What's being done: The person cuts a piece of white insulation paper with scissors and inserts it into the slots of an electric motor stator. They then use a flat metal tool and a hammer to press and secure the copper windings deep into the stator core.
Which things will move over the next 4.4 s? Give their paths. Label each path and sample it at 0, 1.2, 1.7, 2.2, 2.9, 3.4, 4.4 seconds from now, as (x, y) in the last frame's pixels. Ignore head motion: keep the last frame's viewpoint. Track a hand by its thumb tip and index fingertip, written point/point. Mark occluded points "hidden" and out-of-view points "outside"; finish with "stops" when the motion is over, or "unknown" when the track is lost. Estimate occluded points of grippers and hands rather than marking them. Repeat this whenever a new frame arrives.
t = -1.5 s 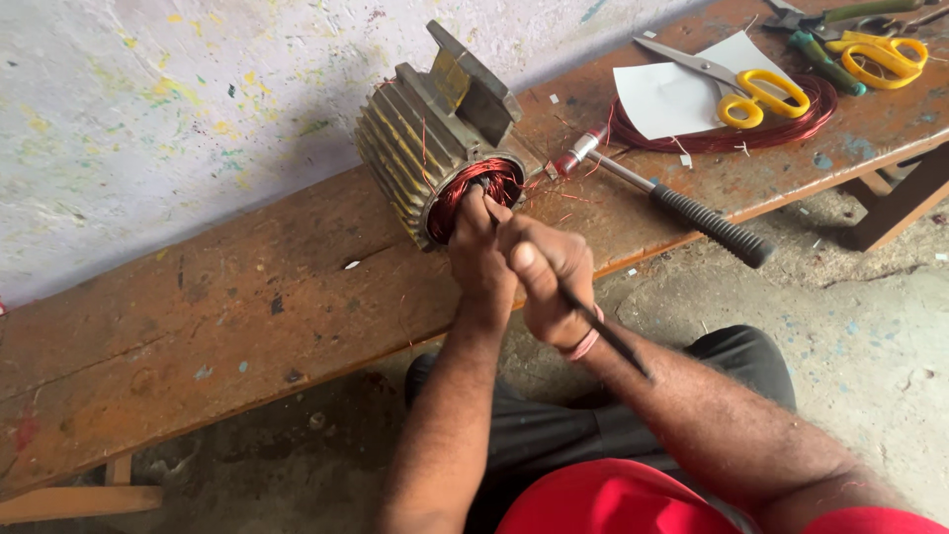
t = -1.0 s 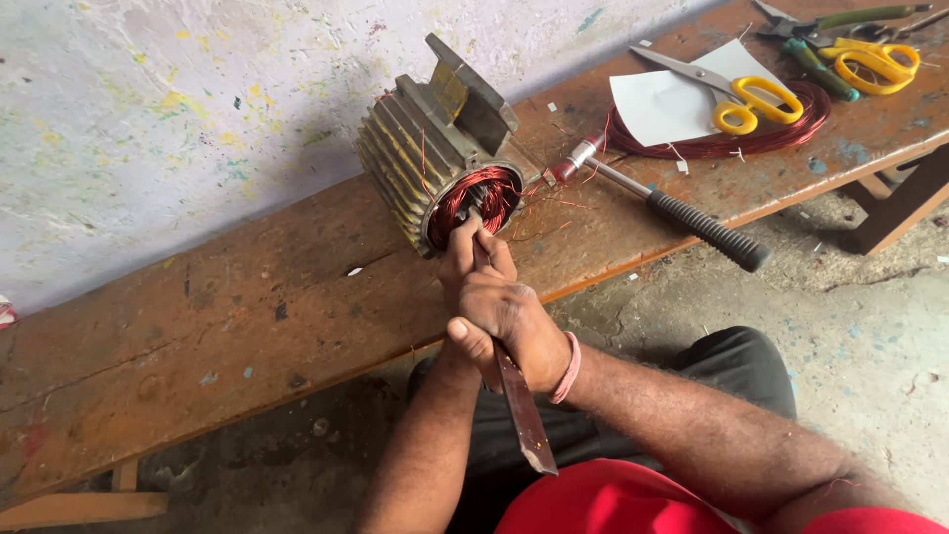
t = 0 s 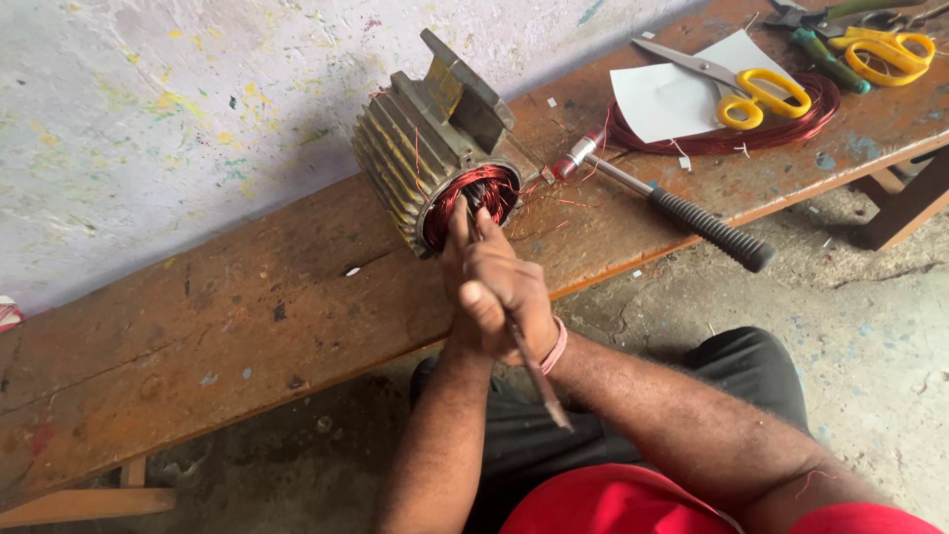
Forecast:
long flat dark metal tool: (513, 320) (520, 333) (508, 350) (510, 325) (518, 317) (512, 358) (504, 287)
left hand: (491, 239)/(463, 203) (497, 221)/(470, 201) (482, 226)/(472, 212) (496, 223)/(465, 204) (490, 237)/(467, 206) (500, 252)/(469, 231) (485, 250)/(492, 241)
right hand: (474, 283)/(479, 291) (473, 324)/(500, 326) (459, 332)/(493, 334) (469, 321)/(485, 314) (477, 290)/(498, 300) (466, 354)/(496, 352) (461, 276)/(477, 271)

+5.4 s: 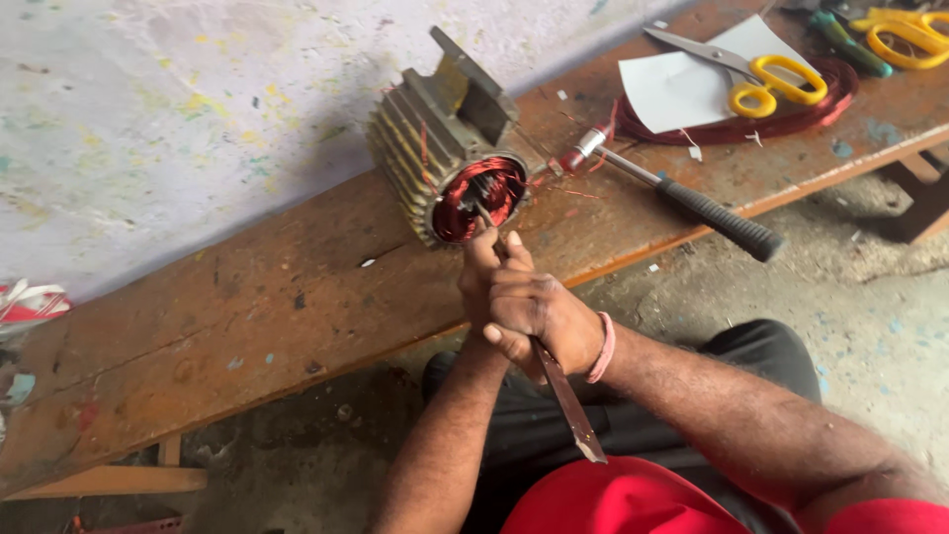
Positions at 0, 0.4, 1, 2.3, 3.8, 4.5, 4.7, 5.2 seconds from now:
long flat dark metal tool: (534, 338) (525, 337) (536, 279) (531, 300) (526, 309) (518, 322) (510, 326) (512, 341)
left hand: (518, 236)/(492, 230) (525, 228)/(483, 215) (506, 207)/(490, 188) (508, 213)/(485, 199) (499, 208)/(477, 191) (499, 215)/(493, 206) (494, 211)/(484, 203) (496, 214)/(478, 192)
right hand: (492, 334)/(526, 331) (492, 341)/(515, 333) (496, 254)/(508, 263) (491, 286)/(515, 294) (484, 298)/(504, 301) (476, 315)/(508, 316) (467, 312)/(495, 313) (470, 339)/(479, 320)

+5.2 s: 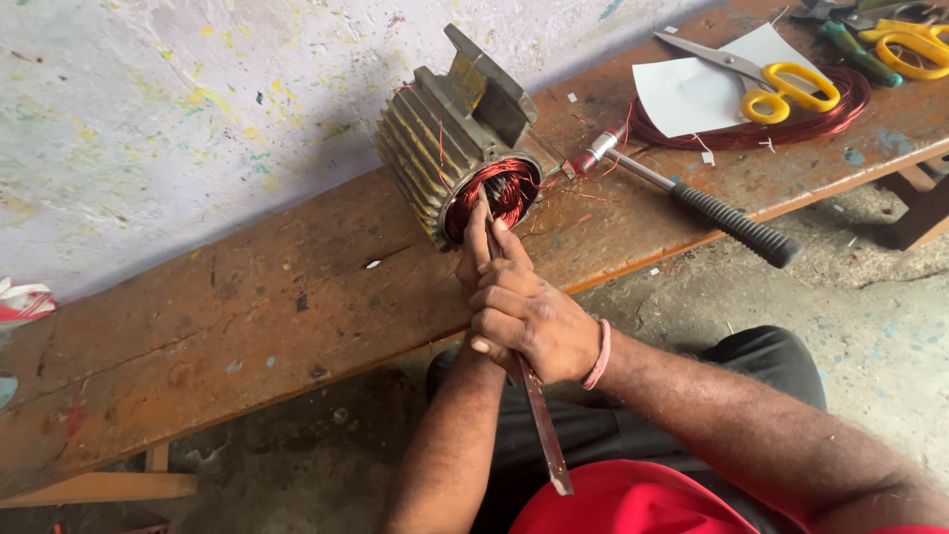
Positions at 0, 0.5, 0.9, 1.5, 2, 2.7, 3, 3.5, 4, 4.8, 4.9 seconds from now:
long flat dark metal tool: (522, 353) (533, 328) (531, 319) (543, 351) (609, 358) (751, 145) (702, 161) stops
left hand: (499, 220)/(481, 197) (503, 221)/(484, 201) (508, 218)/(486, 193) (521, 236)/(497, 214) (522, 245)/(496, 224) (544, 246)/(494, 205) (546, 260)/(491, 204) (542, 259)/(497, 214) (542, 219)/(492, 182) (533, 196)/(507, 182) (534, 193)/(506, 180)
right hand: (475, 349)/(485, 330) (486, 320)/(495, 313) (480, 302)/(497, 296) (493, 340)/(527, 336) (544, 337)/(563, 336) (696, 107)/(699, 72) (568, 246)/(555, 230) (530, 248)/(499, 208) (549, 218)/(543, 201) (519, 195)/(486, 174) (518, 188)/(484, 171)

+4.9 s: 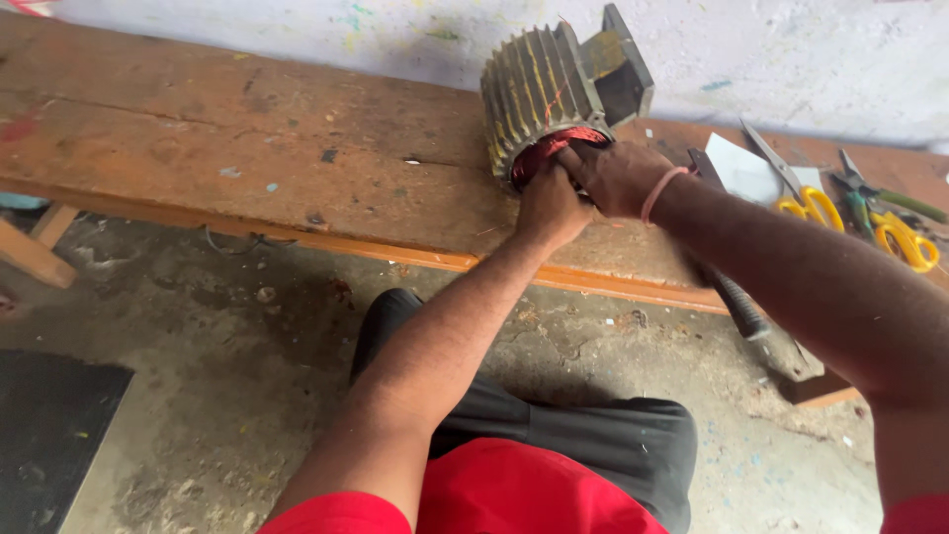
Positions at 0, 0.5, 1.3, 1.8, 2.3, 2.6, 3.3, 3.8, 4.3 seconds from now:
left hand: (596, 193)/(579, 170) (588, 204)/(577, 175) (645, 109)/(617, 28) (628, 110)/(606, 51) unknown
right hand: (585, 182)/(565, 152) (588, 184)/(567, 162) (555, 203)/(561, 171) (553, 182)/(562, 178) (551, 184)/(555, 177) (566, 217)/(557, 180) (576, 216)/(571, 186) (590, 206)/(579, 175) (571, 211)/(567, 173)

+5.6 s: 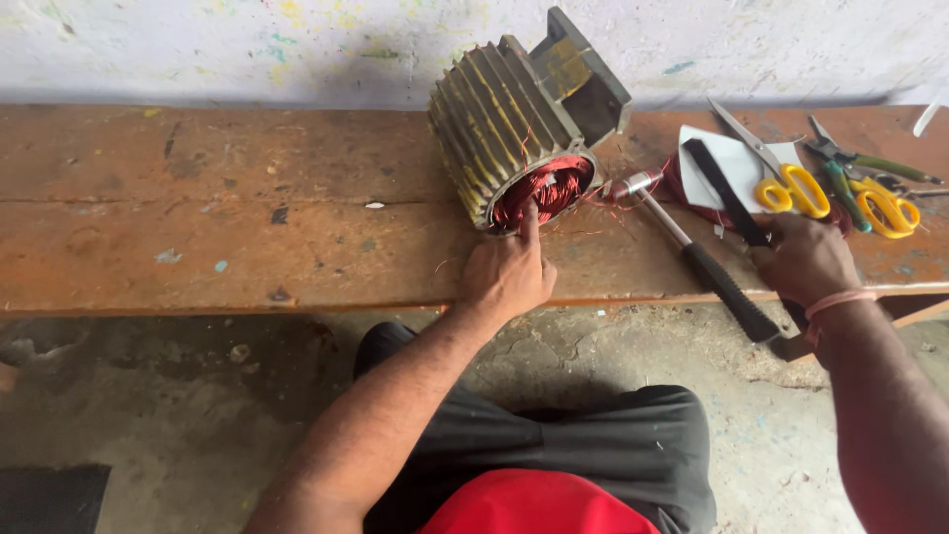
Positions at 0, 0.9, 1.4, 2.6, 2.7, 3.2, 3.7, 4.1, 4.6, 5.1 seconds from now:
long flat dark metal tool: (758, 242) (618, 428) (581, 321) (625, 339) (639, 346) (608, 306) (642, 280) (638, 335) (621, 332) (652, 306)
left hand: (540, 261)/(524, 200) (584, 300)/(582, 281) (553, 236)/(530, 203) (567, 240)/(555, 223) (570, 243)/(553, 226) (555, 210)/(536, 182) (550, 202)/(535, 181) (564, 237)/(557, 230) (564, 224)/(558, 213) (549, 211)/(534, 192)
right hand: (754, 245)/(760, 228) (580, 434)/(591, 403) (548, 338)/(551, 306) (574, 361)/(591, 350) (588, 370)/(597, 340) (572, 298)/(575, 281) (615, 260)/(589, 272) (627, 342)/(605, 350) (579, 344)/(576, 324) (630, 287)/(602, 297)

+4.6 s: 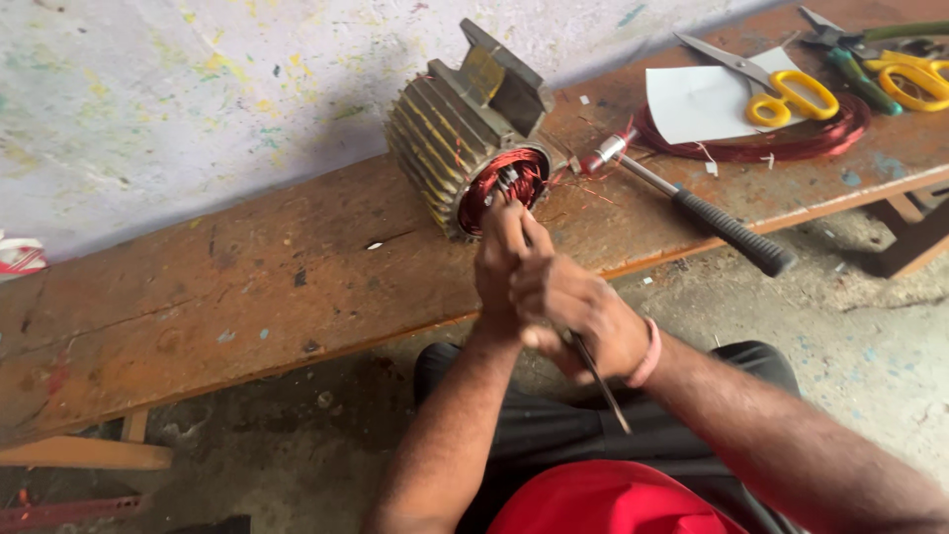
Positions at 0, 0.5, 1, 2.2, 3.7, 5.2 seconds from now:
long flat dark metal tool: (562, 314) (583, 283) (588, 330) (669, 182) (645, 145) (619, 253)
left hand: (527, 212)/(517, 205) (518, 201)/(499, 189) (525, 217)/(518, 202) (564, 243)/(514, 196) (563, 240)/(517, 199) (538, 232)/(501, 194)
right hand: (524, 336)/(529, 314) (550, 272)/(551, 281) (550, 319)/(567, 325) (560, 196)/(544, 176) (549, 181)/(546, 160) (541, 214)/(539, 203)

